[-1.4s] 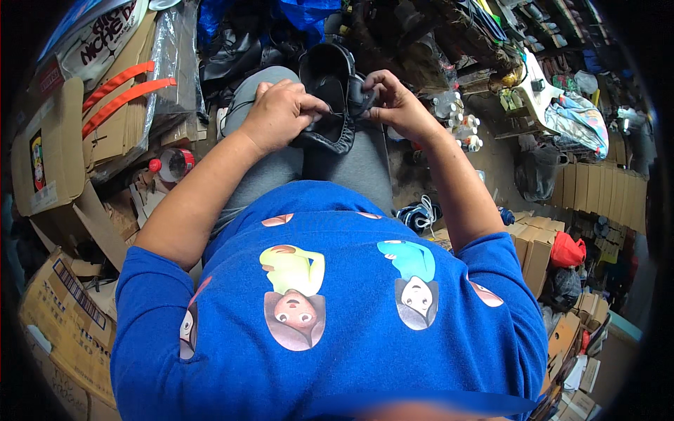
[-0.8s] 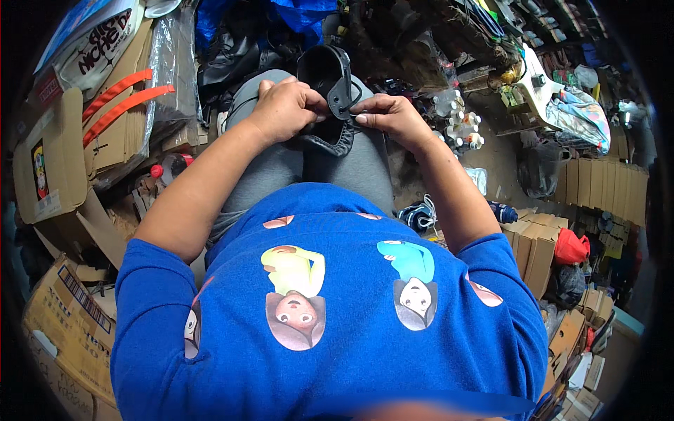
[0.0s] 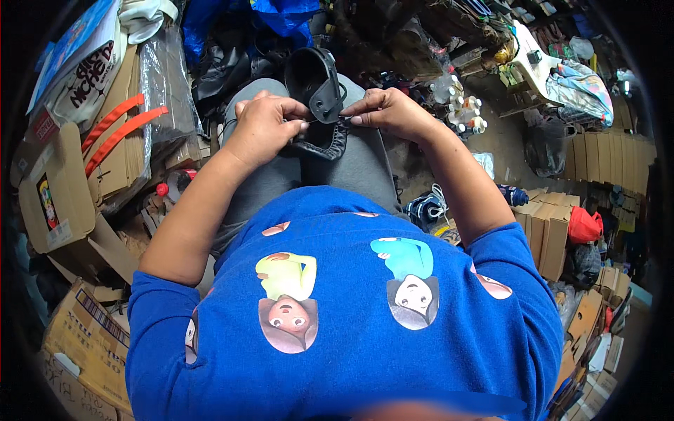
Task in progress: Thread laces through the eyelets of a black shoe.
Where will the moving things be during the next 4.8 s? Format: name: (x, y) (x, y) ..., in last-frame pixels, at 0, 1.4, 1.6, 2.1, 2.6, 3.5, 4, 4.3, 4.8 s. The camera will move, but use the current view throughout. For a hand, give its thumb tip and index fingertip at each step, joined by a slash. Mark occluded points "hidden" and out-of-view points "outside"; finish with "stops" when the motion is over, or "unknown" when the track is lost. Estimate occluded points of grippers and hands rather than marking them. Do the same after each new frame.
thin black lace: (345, 120) (346, 117) (345, 116) (342, 114) (361, 121) (347, 123) (346, 119) (340, 119) (301, 119)
left hand: (304, 126)/(305, 117) (315, 127)/(314, 117) (311, 132)/(311, 122) (327, 121)/(324, 106) (305, 124)/(308, 120) (307, 123)/(310, 118) (298, 125)/(304, 122) (313, 120)/(316, 120) (229, 119)/(226, 119)
right hand: (354, 125)/(342, 114) (354, 121)/(341, 110) (352, 122)/(340, 109) (345, 119)/(338, 109) (350, 108)/(357, 106) (352, 110)/(354, 109) (360, 110)/(352, 106) (352, 115)/(347, 112) (415, 60)/(405, 65)

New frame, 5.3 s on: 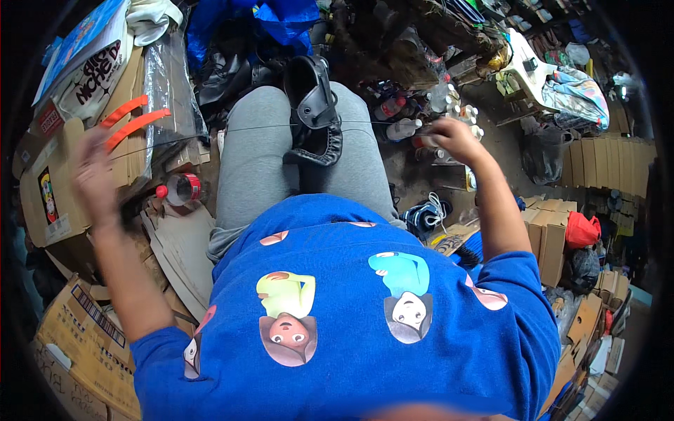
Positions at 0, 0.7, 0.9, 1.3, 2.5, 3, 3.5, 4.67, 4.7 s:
thin black lace: (300, 124) (346, 121) (345, 121) (345, 123) (337, 122) (341, 119) (346, 124) (339, 122) (338, 122)
left hand: (99, 142)/(101, 130) (317, 102)/(319, 87) (321, 118)/(325, 107) (325, 122)/(332, 109) (300, 111)/(305, 83) (205, 72)/(215, 94) (196, 73)/(205, 86) (287, 125)/(291, 110) (285, 124)/(291, 109)
right hand: (434, 141)/(431, 136) (356, 120)/(349, 114) (353, 123)/(347, 117) (348, 125)/(344, 120) (345, 126)/(348, 120) (404, 137)/(396, 133) (444, 131)/(431, 128) (358, 129)/(346, 118) (357, 128)/(345, 118)

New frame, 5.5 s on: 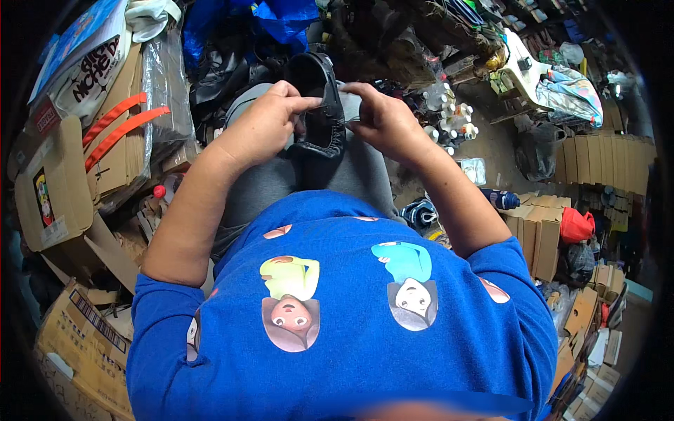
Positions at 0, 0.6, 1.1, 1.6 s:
thin black lace: (345, 123) (331, 117) (347, 122) (350, 120)
left hand: (288, 122)/(316, 107) (302, 119)/(314, 111) (304, 122)/(313, 113) (307, 125)/(303, 118)
right hand: (355, 129)/(339, 97) (362, 129)/(348, 106) (355, 127)/(354, 100) (355, 117)/(360, 115)

